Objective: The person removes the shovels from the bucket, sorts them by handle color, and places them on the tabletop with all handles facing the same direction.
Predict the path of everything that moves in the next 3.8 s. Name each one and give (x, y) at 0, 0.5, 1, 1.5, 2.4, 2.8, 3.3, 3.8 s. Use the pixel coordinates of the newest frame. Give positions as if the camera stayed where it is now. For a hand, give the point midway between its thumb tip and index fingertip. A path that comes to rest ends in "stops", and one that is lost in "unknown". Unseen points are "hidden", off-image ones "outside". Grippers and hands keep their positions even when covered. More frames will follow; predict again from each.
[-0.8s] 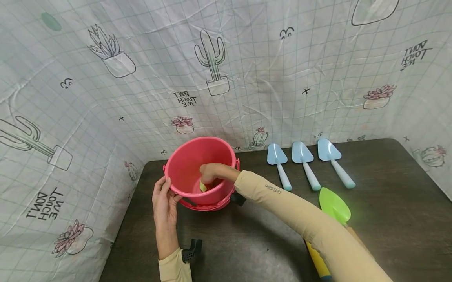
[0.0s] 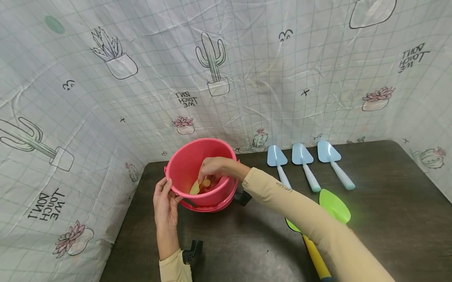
light green shovel with wooden handle: (201, 185) (200, 178) (210, 170) (228, 167) (271, 170) (290, 163) (310, 165) (326, 173)
right hand: (209, 183) (210, 175) (223, 167) (245, 165) (294, 171) (315, 165) (332, 169) (348, 179)

